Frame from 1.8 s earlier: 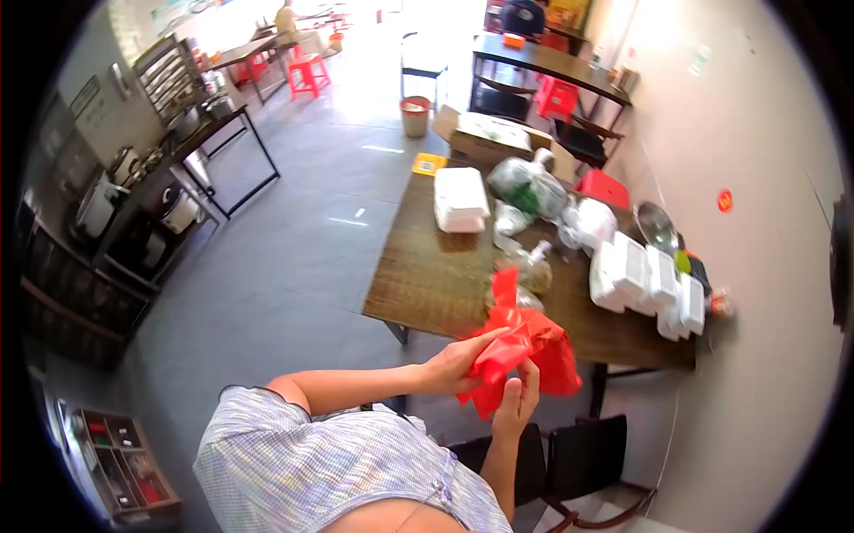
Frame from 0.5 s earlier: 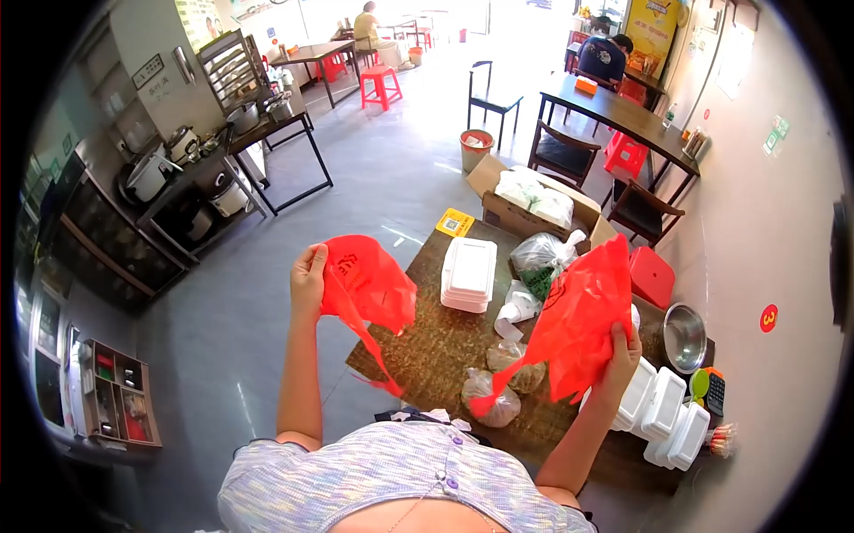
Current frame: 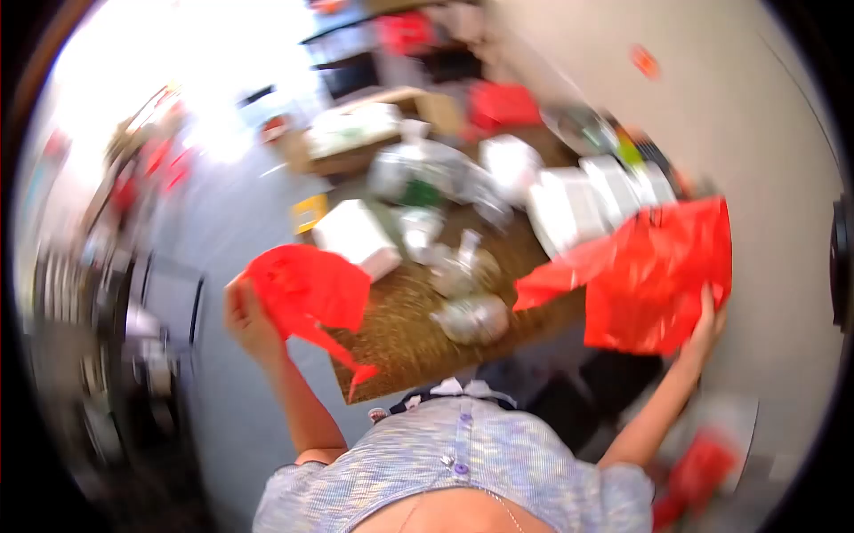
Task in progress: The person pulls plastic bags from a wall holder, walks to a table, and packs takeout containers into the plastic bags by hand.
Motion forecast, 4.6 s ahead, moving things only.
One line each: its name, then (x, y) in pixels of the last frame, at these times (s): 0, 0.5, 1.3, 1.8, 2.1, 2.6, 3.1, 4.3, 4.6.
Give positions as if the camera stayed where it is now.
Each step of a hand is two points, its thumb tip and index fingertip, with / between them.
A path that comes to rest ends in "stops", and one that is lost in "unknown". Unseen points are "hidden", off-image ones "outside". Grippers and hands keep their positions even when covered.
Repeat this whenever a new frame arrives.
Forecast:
red plastic bag with black print: (307, 289) (611, 315) (686, 333) (720, 349) (688, 366) (519, 303) (429, 324) (427, 367) (407, 378)
crumpled red plastic bag: (654, 273) outside (702, 490) (692, 482) (749, 446) hidden hidden hidden hidden
left hand: (246, 281)/(254, 277) (621, 259)/(605, 239) (719, 298)/(711, 291) (718, 335)/(722, 321) (692, 346)/(696, 329) (444, 328)/(457, 301) (435, 304)/(433, 299) (371, 387)/(370, 379) (355, 429)/(353, 415)
right hand: (710, 290)/(719, 277) outside (719, 469)/(713, 469) (740, 471)/(740, 476) (701, 346)/(709, 323) (534, 241)/(529, 245) (469, 288)/(488, 271) (429, 357)/(423, 353) (402, 342)/(398, 339)

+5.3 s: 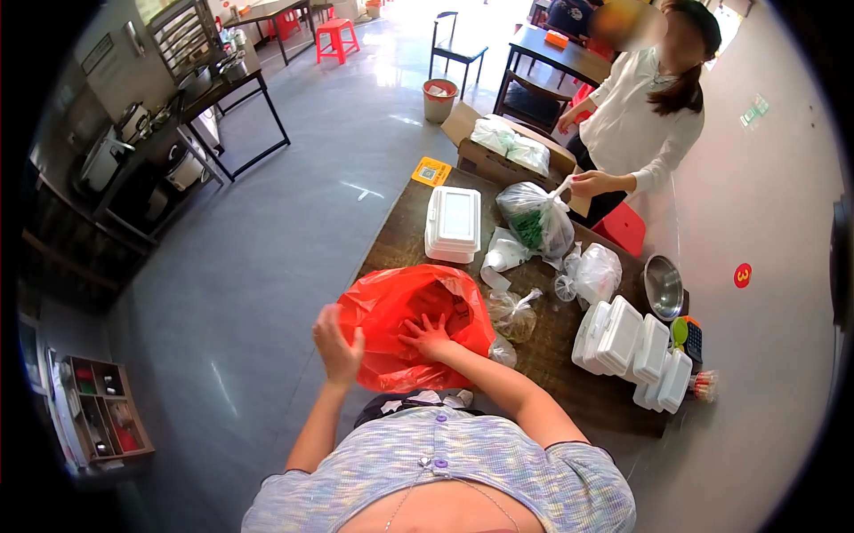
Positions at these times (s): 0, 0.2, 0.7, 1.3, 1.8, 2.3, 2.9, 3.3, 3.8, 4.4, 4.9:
red plastic bag with black print: (414, 324) (409, 323) (407, 324) (402, 329) (397, 325) (412, 320) (418, 326) (407, 325) (384, 320) (404, 323) (401, 317)
stack of white foam takeout boxes: (619, 334) (619, 334) (619, 334) (619, 334) (620, 334) (615, 335) (400, 321) (389, 314) stops
stack of white foam takeout boxes: (596, 337) (596, 337) (596, 337) (596, 337) (596, 337) (596, 337) (596, 337) (596, 337) (605, 337) (596, 344) (399, 324)
left hand: (353, 327)/(344, 316) (412, 338)/(417, 323) (383, 305)/(380, 298) (363, 310)/(360, 294) (366, 322)/(358, 319) (382, 306)/(379, 284) (347, 294)/(354, 279) (352, 290)/(357, 276) (347, 285)/(343, 270) (374, 293)/(369, 267) (344, 292)/(349, 264)
right hand: (413, 360)/(400, 337) (414, 366)/(404, 337) (447, 315)/(456, 309) (555, 338)/(549, 327) (627, 361)/(614, 363) (624, 357)/(624, 355) (419, 339)/(421, 332) (396, 338)/(408, 330) (614, 361)/(604, 363) (600, 371)/(600, 364) (419, 344)/(420, 333)

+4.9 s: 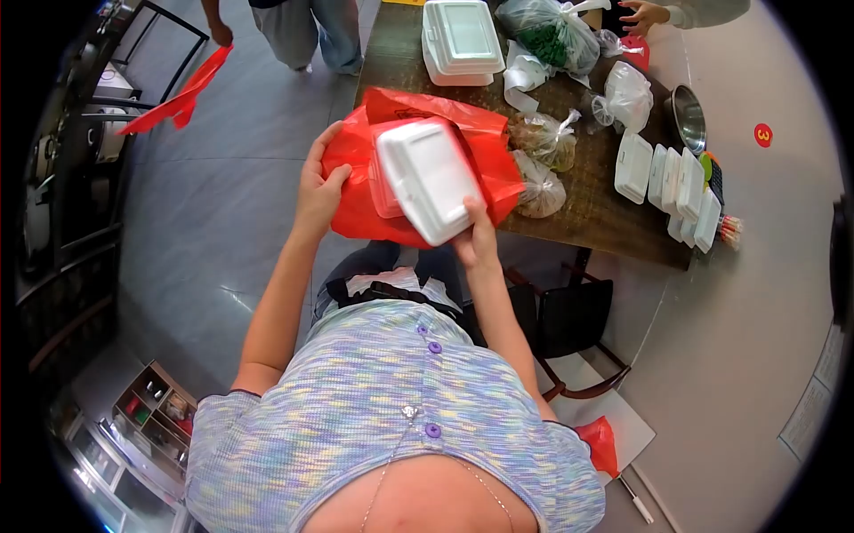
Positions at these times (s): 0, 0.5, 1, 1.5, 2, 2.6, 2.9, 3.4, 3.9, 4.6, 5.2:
red plastic bag with black print: (420, 167) (434, 168) (423, 163) (427, 166) (426, 167) (422, 192) stops
stack of white foam takeout boxes: (430, 180) (468, 177) (470, 167) (468, 162) (468, 162) hidden hidden hidden hidden hidden hidden
knotted clear bag of brownish food: (538, 188) (538, 188) (538, 188) (538, 188) (538, 188) (566, 186) (664, 147) outside outside outside outside
knotted clear bag of yellow-green food: (543, 141) (543, 141) (543, 141) (543, 141) (543, 141) (556, 143) (553, 139) (623, 59) outside (557, 6) (550, 14)
left hand: (352, 167)/(346, 125) (371, 165)/(366, 121) (444, 186)/(447, 153) (463, 188)/(468, 157) (477, 194)/(470, 163) (544, 138)/(552, 120) (557, 141)/(561, 130) (622, 48)/(616, 37) outside outside (542, 7)/(540, 9)
right hand: (467, 200)/(457, 184) (488, 183)/(489, 175) (507, 194)/(533, 177) (556, 126)/(545, 124) (591, 169)/(578, 161) (580, 195)/(585, 194) (670, 134)/(667, 140) outside outside outside outside

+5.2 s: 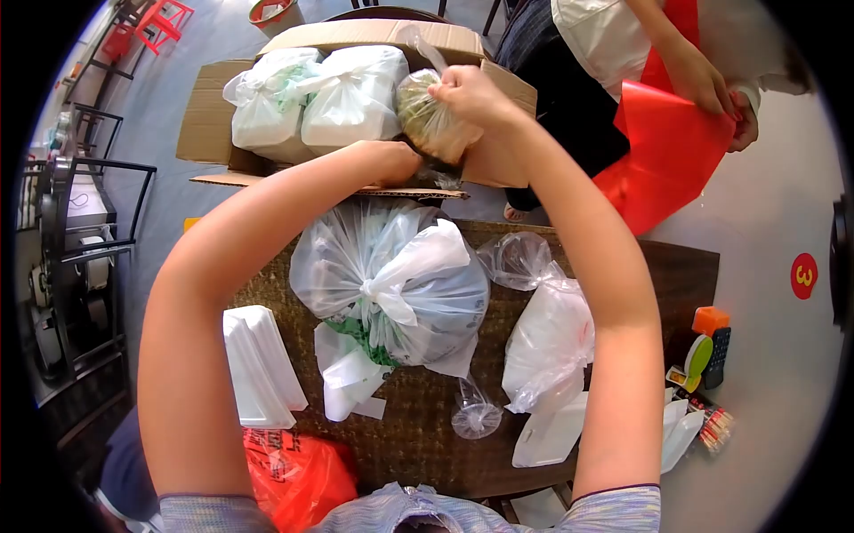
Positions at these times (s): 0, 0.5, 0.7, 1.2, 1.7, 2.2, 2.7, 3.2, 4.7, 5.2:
red plastic bag with black print: (296, 477) (296, 477) (296, 477) (296, 477) (296, 477) (296, 477) (296, 477) (296, 477) (281, 491) (277, 503)
knotted clear bag of yellow-green food: (430, 176) (427, 163) (432, 157) (438, 149) (438, 149) (438, 149) (438, 149) (438, 149) hidden hidden
small clear bag with sauce cup: (520, 260) (520, 260) (520, 260) (520, 260) (461, 71) (448, 86) (462, 83) (452, 80) hidden hidden
small clear bag with dark sauce cup: (475, 414) (475, 414) (475, 414) (475, 414) (474, 415) (371, 139) (433, 66) (425, 75) hidden hidden
left hand: (403, 179)/(406, 176) (403, 175)/(403, 166) (401, 168)/(403, 159) (473, 384)/(487, 362) (459, 428)/(490, 405) (357, 188)/(356, 81) (432, 85)/(421, 45) (430, 92)/(426, 49) outside (216, 511)/(203, 502)
right hand: (427, 87)/(441, 98) (426, 150)/(434, 146) (437, 143)/(439, 128) (523, 292)/(505, 227) (462, 98)/(483, 42) (458, 82)/(450, 63) (467, 89)/(468, 74) (466, 90)/(471, 70) outside outside

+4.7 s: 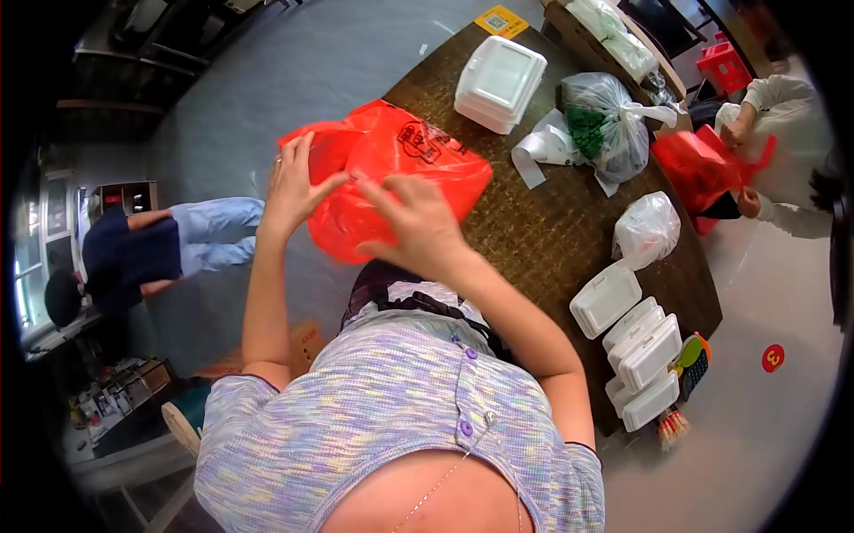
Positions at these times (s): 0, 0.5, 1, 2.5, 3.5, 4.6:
red plastic bag with black print: (390, 180) (385, 176) (387, 207) (455, 290) (403, 214) (391, 213)
stack of white foam takeout boxes: hidden (337, 166) (319, 189) hidden hidden hidden
stack of white foam takeout boxes: hidden (381, 190) (361, 225) hidden hidden hidden
stack of white foam takeout boxes: (606, 298) (606, 298) (606, 298) (598, 302) (370, 272) (423, 193)
left hand: (339, 171)/(313, 133) (301, 139)/(293, 126) (283, 89)/(298, 96) (319, 247)/(280, 214) (324, 213)/(344, 207) (329, 155)/(347, 189)
right hand: (375, 236)/(377, 183) (438, 239)/(462, 189) (515, 307)/(591, 260) (592, 330)/(592, 318) (398, 297)/(400, 277) (429, 225)/(433, 220)

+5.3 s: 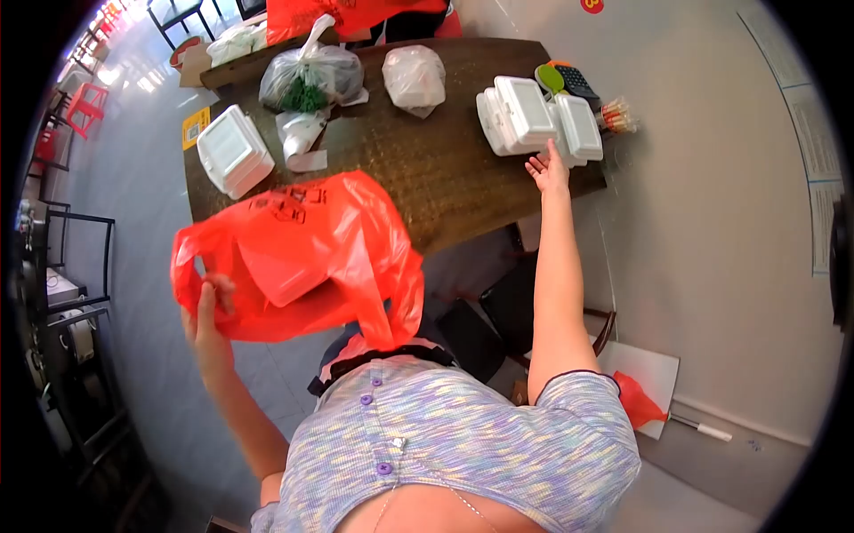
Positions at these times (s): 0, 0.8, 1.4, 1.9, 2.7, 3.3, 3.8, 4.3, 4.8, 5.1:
red plastic bag with black print: (307, 260) (281, 266) (269, 254) (287, 256) (293, 239) (244, 226) (202, 205) (199, 216) (210, 210) (211, 218)
stack of white foam takeout boxes: (283, 264) (245, 271) (247, 274) (249, 276) (232, 279) (203, 255) (159, 230) (158, 223) (166, 232) (173, 234)
stack of white foam takeout boxes: (524, 111) (401, 197) (314, 232) (342, 231) (287, 244) (270, 205) (195, 185) (167, 173) (194, 184) (203, 184)
left hand: (203, 284)/(219, 285) (219, 285)/(212, 249) (232, 307)/(237, 261) (244, 288)/(243, 243) (183, 278)/(181, 257) (126, 259)/(126, 236) (123, 260)/(120, 221) (127, 302)/(137, 288) (115, 278)/(121, 260) (111, 276)/(119, 255)
right hand: (547, 140)/(541, 148) (454, 203)/(432, 184) (319, 227)/(333, 216) (365, 227)/(377, 217) (429, 188)/(425, 180) (354, 101)/(334, 74) (284, 133)/(272, 92) (279, 172)/(252, 134) (310, 118)/(296, 75) (313, 151)/(296, 113)

